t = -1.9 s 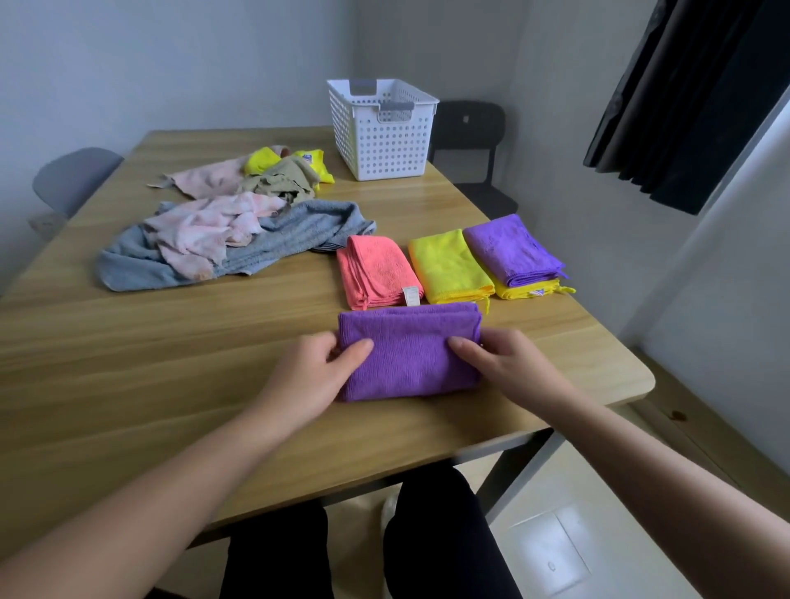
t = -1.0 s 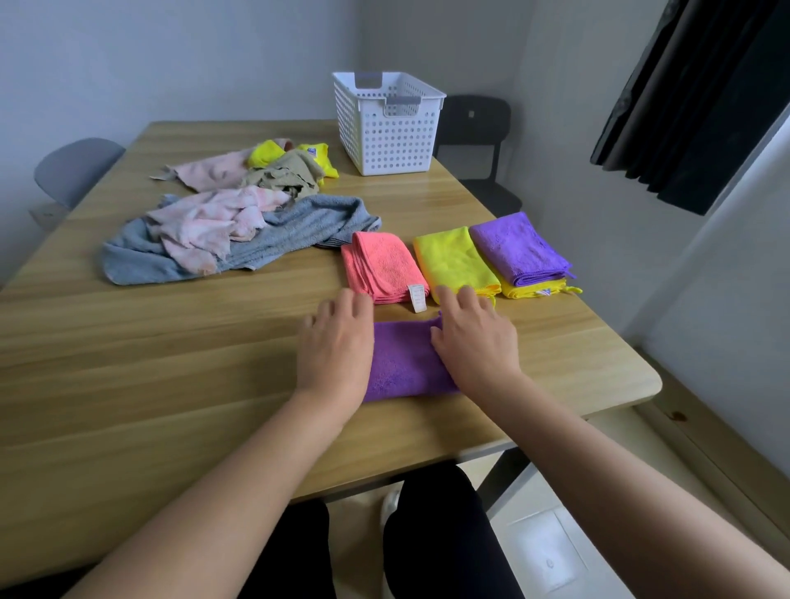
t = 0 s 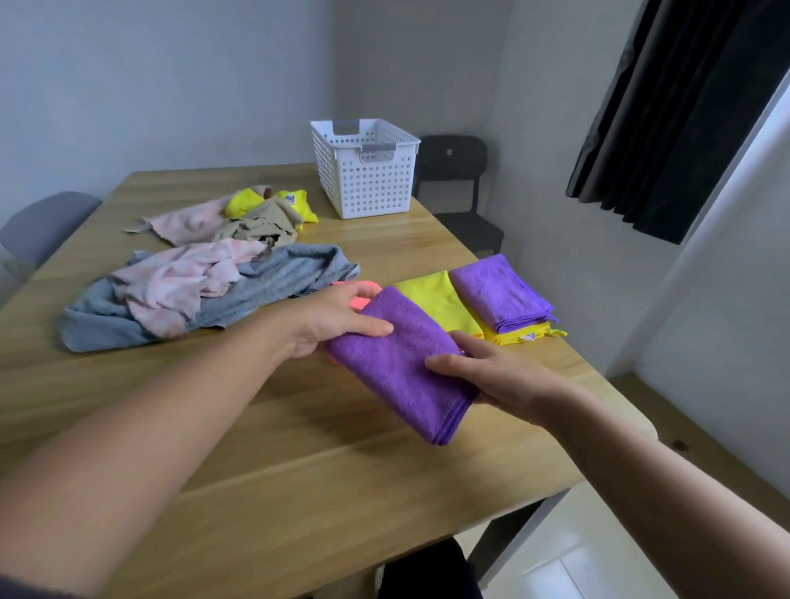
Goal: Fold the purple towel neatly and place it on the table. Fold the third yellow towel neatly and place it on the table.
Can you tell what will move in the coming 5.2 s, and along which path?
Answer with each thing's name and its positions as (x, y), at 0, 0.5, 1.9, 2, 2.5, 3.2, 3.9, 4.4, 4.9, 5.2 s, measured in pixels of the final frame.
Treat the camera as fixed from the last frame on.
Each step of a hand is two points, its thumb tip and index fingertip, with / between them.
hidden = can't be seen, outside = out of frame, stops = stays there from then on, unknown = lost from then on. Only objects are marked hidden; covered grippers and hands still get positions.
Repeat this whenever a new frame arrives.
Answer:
purple towel: (405, 362) (435, 303) (447, 294) stops
yellow towel: (268, 203) (268, 203) (268, 203) (268, 203) (259, 210) (247, 233) (242, 164) (267, 287) (237, 287) (233, 279)
beige towel: (262, 224) (262, 224) (268, 222) (270, 226) (284, 277) stops
coral pink towel: (358, 296) (358, 296) (358, 296) (358, 296) (358, 296) (358, 296) (358, 296) (347, 345) (353, 326) (351, 318)
left hand: (395, 338)/(392, 304) (420, 262)/(436, 252) (263, 251)/(259, 253) (261, 240)/(249, 253) (260, 228)/(257, 227) (236, 263)/(233, 270) (199, 169)/(200, 157) (275, 319)/(270, 269) (262, 299)/(239, 289) (257, 286)/(233, 264)
right hand: (420, 361)/(417, 357) (455, 299)/(468, 269) (299, 238)/(287, 217) (294, 237)/(285, 220) (284, 227)/(269, 201) (288, 234)/(277, 236) (274, 117)/(272, 113) (334, 328)/(333, 314) (335, 319)/(350, 291) (334, 318)/(353, 287)

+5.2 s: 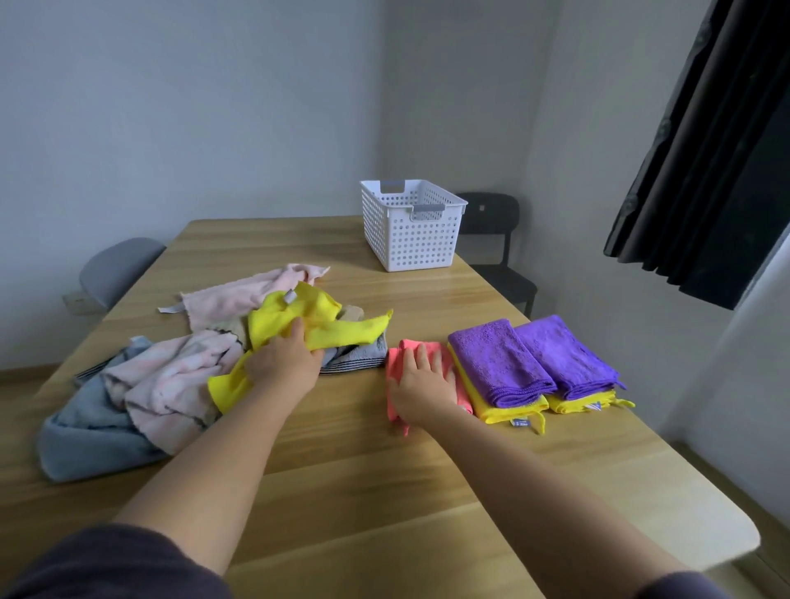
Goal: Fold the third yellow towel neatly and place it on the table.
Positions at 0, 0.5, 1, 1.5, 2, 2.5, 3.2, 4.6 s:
yellow towel: (296, 331) (305, 352) (298, 328) (384, 280) (399, 297) (431, 344) (452, 487) (425, 540)
coral pink towel: (422, 380) (415, 385) (439, 405) stops
left hand: (320, 339)/(298, 316) (364, 382)/(383, 331) (356, 335)/(376, 315) (321, 293)/(289, 299) (260, 181)/(262, 175) (276, 134)/(283, 134) (255, 385)/(273, 379) (320, 429)/(310, 429)
right hand: (392, 375)/(409, 343) (419, 366)/(419, 346) (391, 336)/(399, 283) (498, 214)/(485, 205) (566, 153)/(564, 160) (564, 113)/(557, 135) (603, 377)/(575, 378) (506, 452)/(507, 436)

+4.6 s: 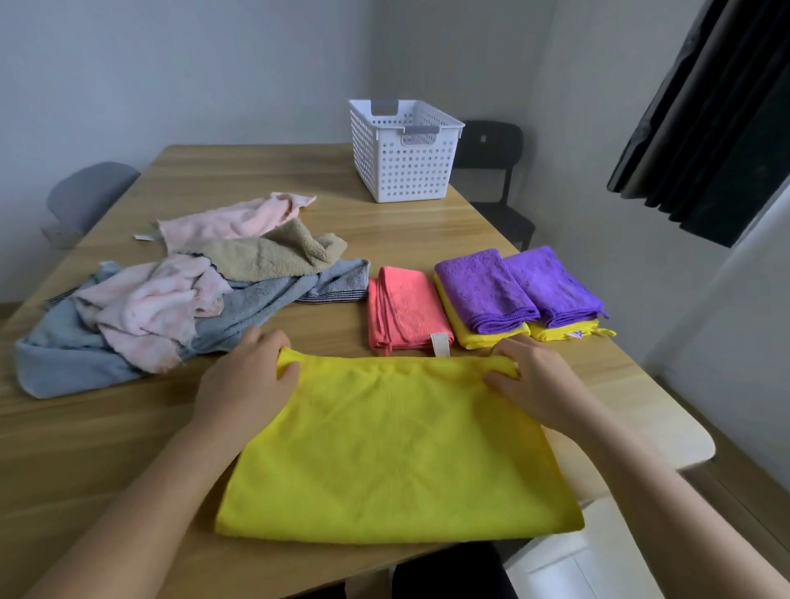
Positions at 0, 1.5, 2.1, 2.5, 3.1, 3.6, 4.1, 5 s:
yellow towel: (397, 447) (411, 443) (409, 438) (416, 435) (415, 432) (416, 434) (416, 434) (413, 320)
left hand: (299, 351)/(290, 350) (291, 372)/(294, 370) (285, 365)/(286, 361) (291, 363)/(299, 336) (284, 352)/(291, 341) (299, 363)/(304, 342) (301, 345)/(303, 347) (245, 228)/(256, 228)
right hand: (483, 374)/(485, 360) (514, 356)/(522, 352) (527, 351)/(528, 352) (529, 345)/(532, 332) (545, 338)/(534, 330) (527, 333)/(518, 336) (521, 337)/(525, 349) (631, 269)/(585, 275)

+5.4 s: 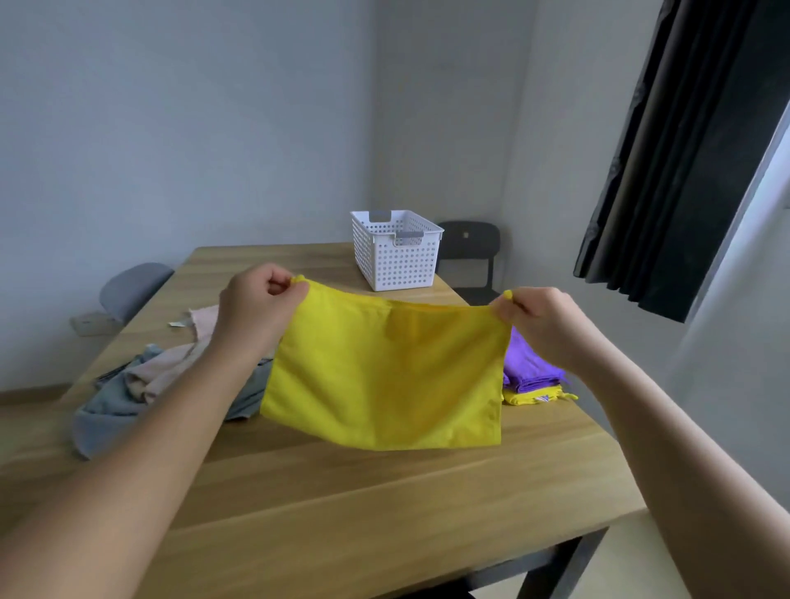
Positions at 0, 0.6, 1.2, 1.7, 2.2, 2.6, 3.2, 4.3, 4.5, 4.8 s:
yellow towel: (393, 371) (405, 393) (401, 428) (421, 400) (423, 458) (413, 435) (438, 393) (382, 490) (356, 475) (363, 484)
left hand: (306, 281)/(300, 286) (387, 308)/(385, 312) (338, 263)/(336, 269) (401, 321)/(407, 313) (420, 323)/(400, 320) (408, 343)/(384, 346) (380, 372)/(362, 352) (334, 484)/(317, 491) (313, 433)/(309, 439) (327, 420)/(301, 406)
right hand: (494, 300)/(508, 325) (431, 292)/(451, 320) (481, 268)/(473, 287) (426, 333)/(418, 328) (404, 333)/(406, 284) (421, 348)/(429, 337) (462, 290)/(474, 296) (437, 423)/(440, 427) (439, 447)/(445, 445) (431, 483)/(445, 481)

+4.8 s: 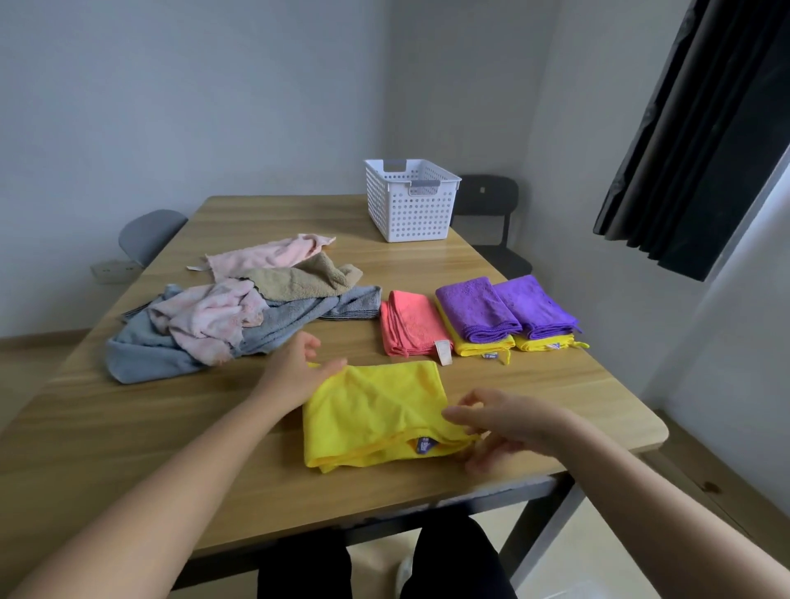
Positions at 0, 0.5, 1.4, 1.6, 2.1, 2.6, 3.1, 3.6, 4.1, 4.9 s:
yellow towel: (377, 414) (367, 420) (375, 414) (384, 413) (377, 399) (375, 405) (389, 414) (373, 416) (370, 418) (390, 437)
left hand: (342, 356)/(318, 344) (319, 376)/(321, 384) (368, 410)/(341, 368) (380, 393)/(368, 370) (401, 422)/(400, 425) (387, 453)/(392, 427) (367, 387)/(379, 382) (349, 381)/(340, 363) (318, 397)/(322, 383) (314, 486)/(344, 441)
right hand: (442, 414)/(455, 414) (376, 417)/(370, 376) (389, 407)/(392, 363) (403, 388)/(399, 359) (413, 439)/(421, 424) (433, 429)/(430, 411) (430, 378)/(419, 379) (401, 416)/(409, 373) (319, 512)/(330, 437) (404, 484)/(388, 457)

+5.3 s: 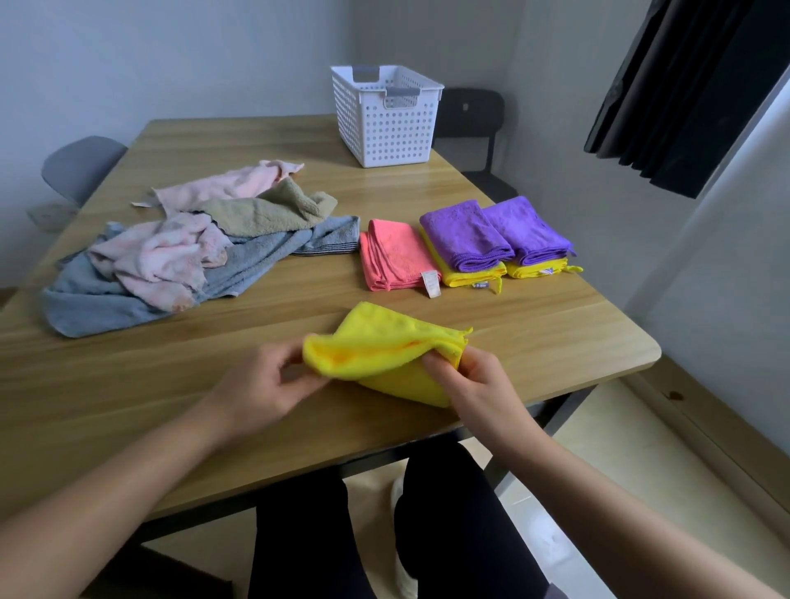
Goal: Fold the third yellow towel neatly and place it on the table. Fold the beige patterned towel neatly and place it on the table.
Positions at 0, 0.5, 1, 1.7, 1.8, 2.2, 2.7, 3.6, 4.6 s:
yellow towel: (389, 353) (393, 350) (388, 355) (384, 280) (388, 257) (396, 252) (391, 257) (392, 244) (395, 238)
left hand: (341, 379)/(357, 347) (355, 315)/(339, 292) (351, 332)/(349, 323) (373, 239)/(373, 217) (376, 219)/(373, 203) (400, 215)/(406, 213) (388, 219)/(392, 220) (384, 223)/(373, 202) (232, 212)/(212, 205)
right hand: (421, 349)/(423, 378) (429, 332)/(453, 305) (424, 344)/(422, 312) (395, 273)/(400, 257) (403, 251)/(413, 231) (420, 239)/(415, 233) (415, 252)/(412, 249) (385, 265)/(400, 244) (310, 253)/(311, 236)

